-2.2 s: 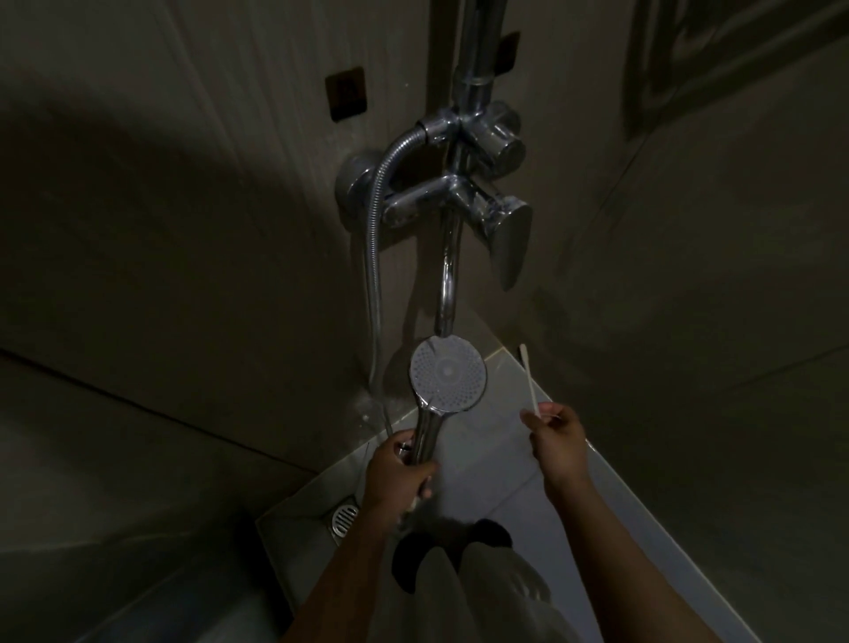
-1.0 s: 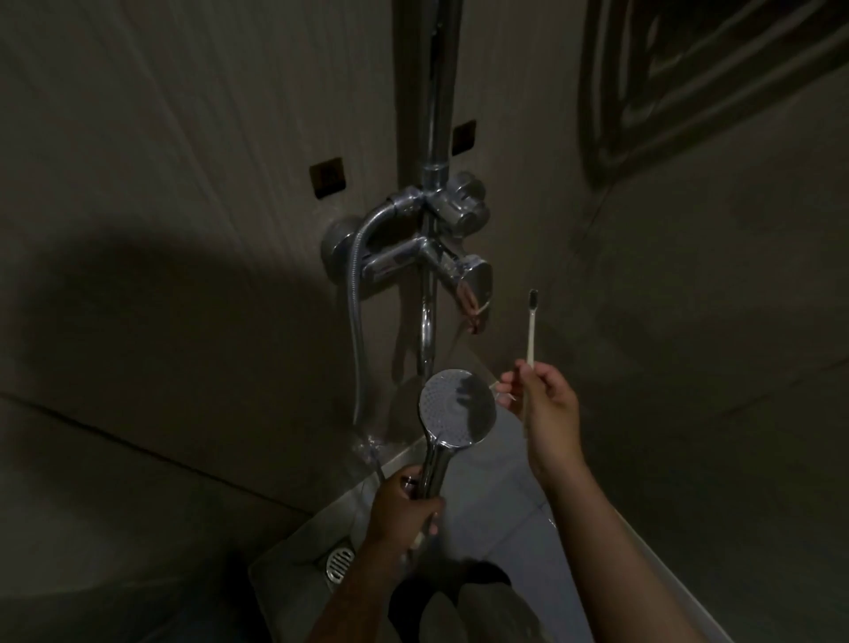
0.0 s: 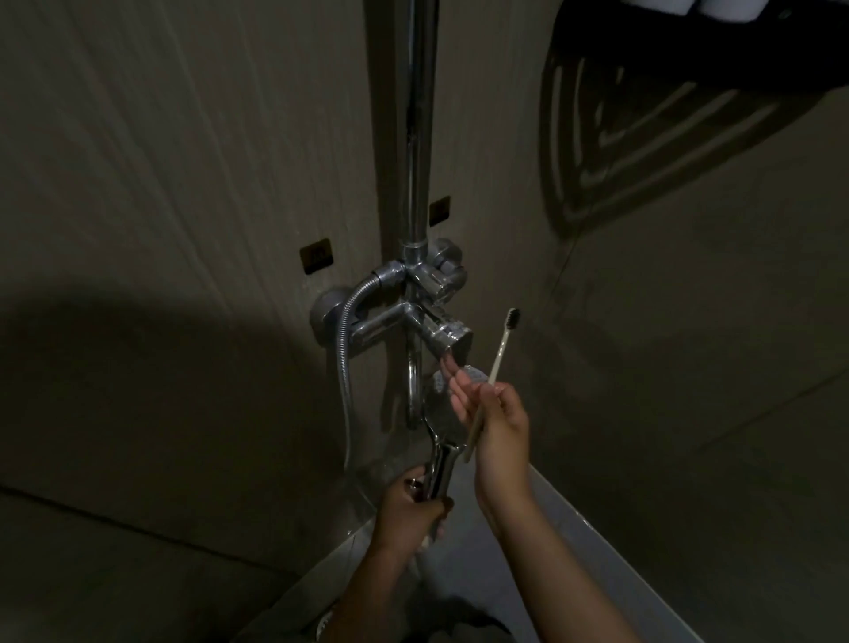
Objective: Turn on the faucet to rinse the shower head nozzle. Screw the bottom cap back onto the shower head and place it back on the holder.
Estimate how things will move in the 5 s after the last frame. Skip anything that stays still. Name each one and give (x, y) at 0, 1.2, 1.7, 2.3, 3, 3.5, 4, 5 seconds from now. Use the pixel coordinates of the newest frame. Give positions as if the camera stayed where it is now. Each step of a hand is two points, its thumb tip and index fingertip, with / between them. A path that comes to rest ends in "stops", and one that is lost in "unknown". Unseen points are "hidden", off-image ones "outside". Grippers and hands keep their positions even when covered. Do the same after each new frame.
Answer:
chrome handheld shower head: (447, 427) (645, 332) outside outside hidden hidden hidden hidden
white toothbrush with dark bristles: (491, 381) (733, 494) outside outside hidden hidden hidden hidden
flexible metal shower hose: (348, 451) (355, 461) hidden hidden hidden hidden hidden outside
left hand: (446, 507)/(441, 480) (618, 433)/(604, 384) outside outside unknown
right hand: (480, 383)/(467, 385) (716, 494)/(693, 500) outside outside unknown

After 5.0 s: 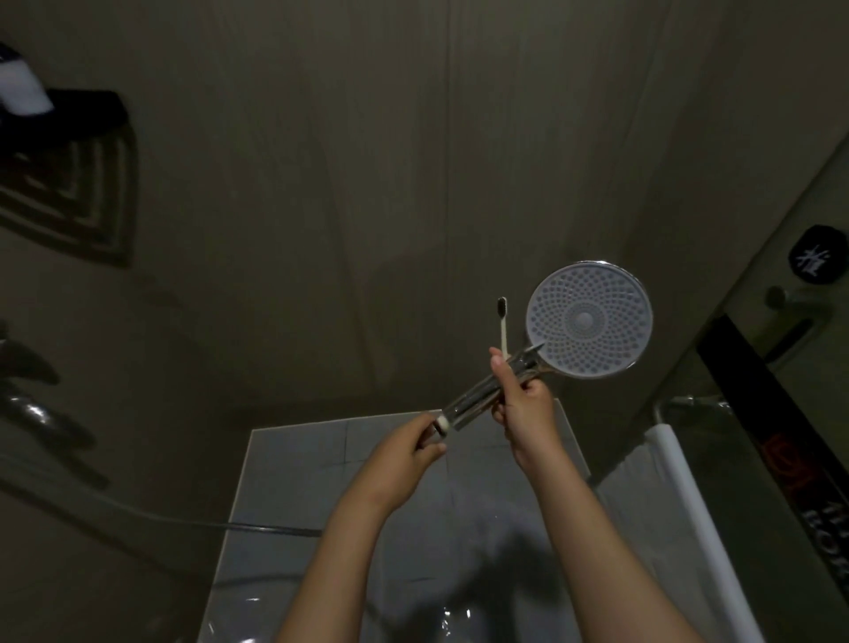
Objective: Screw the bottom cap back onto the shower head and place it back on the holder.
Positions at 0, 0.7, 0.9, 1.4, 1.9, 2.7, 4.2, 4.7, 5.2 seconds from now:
chrome handheld shower head: (560, 341) (573, 359) (565, 351) (570, 354) (560, 345) (575, 341) (567, 345) (572, 344) (574, 338)
white toothbrush with dark bristles: (504, 347) (513, 363) (507, 360) (520, 364) (510, 358) (517, 347) (513, 351) (523, 350) (522, 342)
flexible metal shower hose: (179, 521) (137, 582) (137, 577) (142, 566) (131, 582) (114, 588) (109, 568) (115, 558) (108, 573)
left hand: (446, 443)/(451, 429) (469, 462)/(478, 439) (474, 467)/(466, 470) (477, 460)/(468, 469) (474, 463)/(460, 467) (468, 465)/(460, 470) (450, 447)/(451, 445) (451, 441)/(453, 437) (436, 429)/(457, 455)
right hand: (494, 357)/(488, 350) (500, 384)/(496, 371) (494, 384)/(491, 370) (499, 383)/(495, 375) (493, 376)/(490, 382) (500, 365)/(495, 364) (494, 365)/(499, 380) (503, 362)/(510, 381) (503, 357)/(501, 367)

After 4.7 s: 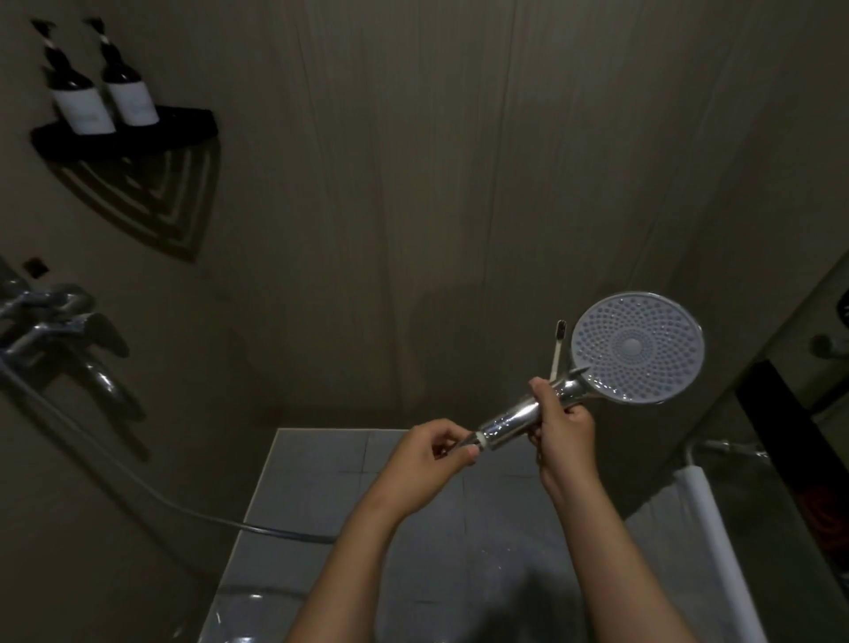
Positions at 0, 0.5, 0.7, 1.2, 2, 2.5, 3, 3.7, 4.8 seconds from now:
chrome handheld shower head: (604, 367) (606, 362) (619, 355) (607, 362) (618, 374) (612, 375) (616, 376) (614, 382) (625, 397)
white toothbrush with dark bristles: (554, 369) (554, 361) (565, 353) (556, 361) (566, 371) (562, 377) (565, 379) (564, 383) (576, 396)
flexible metal shower hose: (172, 505) (166, 516) (168, 519) (170, 502) (173, 515) (177, 519) (182, 530) (192, 535) (200, 534)
left hand: (476, 447)/(479, 444) (463, 434)/(481, 460) (464, 444)/(467, 463) (476, 450)/(472, 443) (483, 452)/(472, 437) (486, 472)/(473, 446) (485, 464)/(480, 435) (485, 473)/(483, 442) (481, 464)/(489, 458)
right hand: (534, 378)/(539, 396) (534, 373)/(532, 382) (541, 366)/(540, 370) (532, 374)/(533, 377) (542, 383)/(541, 392) (539, 388)/(537, 399) (543, 390)/(542, 400) (539, 395)/(541, 406) (549, 407)/(551, 420)

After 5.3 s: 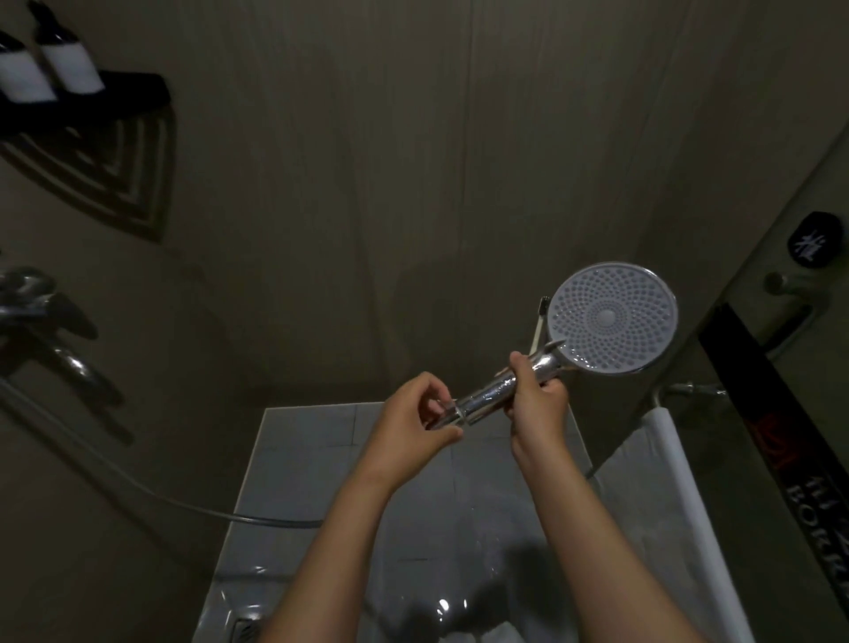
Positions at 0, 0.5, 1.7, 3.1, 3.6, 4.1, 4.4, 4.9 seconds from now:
chrome handheld shower head: (580, 339) (582, 335) (577, 328) (565, 328) (569, 331) (572, 323) (569, 330) (550, 319)
flexible metal shower hose: (172, 502) (178, 487) (184, 481) (206, 518) (204, 497) (200, 494) stops
left hand: (461, 428)/(451, 407) (462, 414)/(458, 413) (465, 408)/(480, 430) (464, 426)/(460, 448) (471, 427)/(467, 442) (469, 415)/(459, 410) (475, 428)/(470, 438) (466, 431)/(467, 450)
right hand: (512, 353)/(513, 366) (515, 346)/(510, 359) (511, 343)/(510, 352) (498, 350)/(501, 356) (503, 348)/(502, 354) (510, 341)/(512, 352) (511, 349)/(513, 360) (494, 345)/(496, 351)

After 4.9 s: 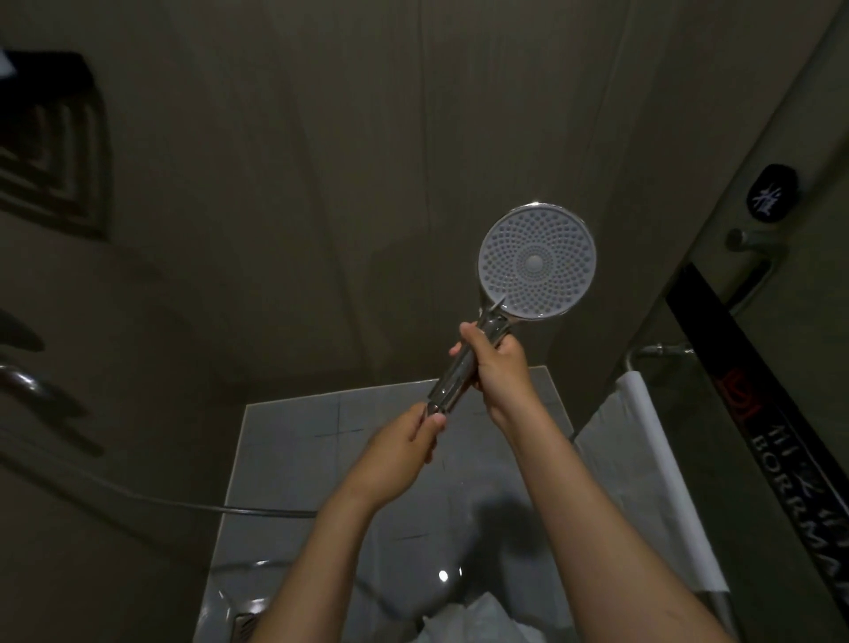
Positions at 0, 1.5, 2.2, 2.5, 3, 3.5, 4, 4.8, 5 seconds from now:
chrome handheld shower head: (516, 293) (447, 300) (449, 244) (422, 153) (365, 73) (155, 114) (41, 180) (13, 219) (26, 215)
white toothbrush with dark bristles: hidden hidden (452, 310) (439, 239) (393, 166) (217, 211) (94, 242) (65, 257) (74, 255)
flexible metal shower hose: (159, 501) (171, 527) (163, 508) (165, 501) (162, 498) (67, 498) outside (30, 403) (37, 401)
left hand: (439, 413)/(441, 433) (437, 414)/(439, 398) (432, 358)/(429, 344) (419, 287)/(414, 277) (380, 234)/(378, 223) (225, 255)/(223, 240) (97, 280)/(103, 265) outside outside
right hand: (462, 323)/(464, 330) (423, 346)/(439, 358) (427, 311)/(432, 316) (409, 233)/(415, 239) (362, 174)/(366, 184) (182, 197)/(184, 228) (63, 253)/(72, 260) (36, 270)/(58, 274) (42, 266)/(66, 271)

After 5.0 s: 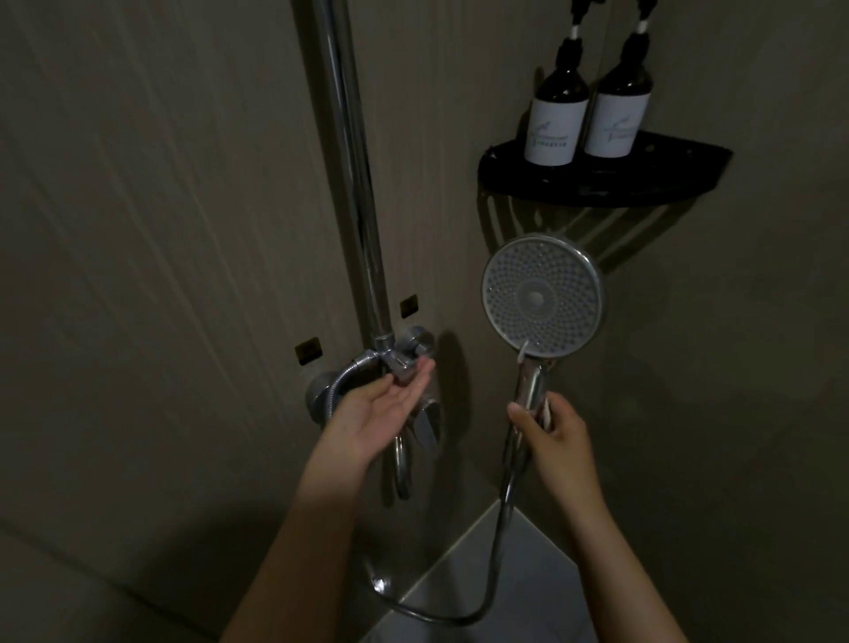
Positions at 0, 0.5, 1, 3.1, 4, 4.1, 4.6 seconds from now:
chrome handheld shower head: (537, 338) (567, 349) (583, 356) (637, 379) (689, 425) (720, 442) outside
white toothbrush with dark bristles: (547, 414) (573, 427) (585, 434) (623, 450) (688, 502) (715, 522) outside
flexible metal shower hose: (394, 603) (405, 604) (404, 625) (411, 599) (426, 626) (429, 628) outside
left hand: (403, 375)/(424, 364) (413, 360)/(415, 359) (406, 356)/(422, 350) (409, 368)/(416, 359) (406, 420)/(419, 427) (408, 421)/(416, 428) (421, 431)/(432, 427)
right hand: (508, 406)/(524, 426) (532, 416)/(549, 433) (544, 423)/(557, 437) (579, 432)/(586, 433) (638, 487)/(654, 500) (663, 503)/(680, 519) outside

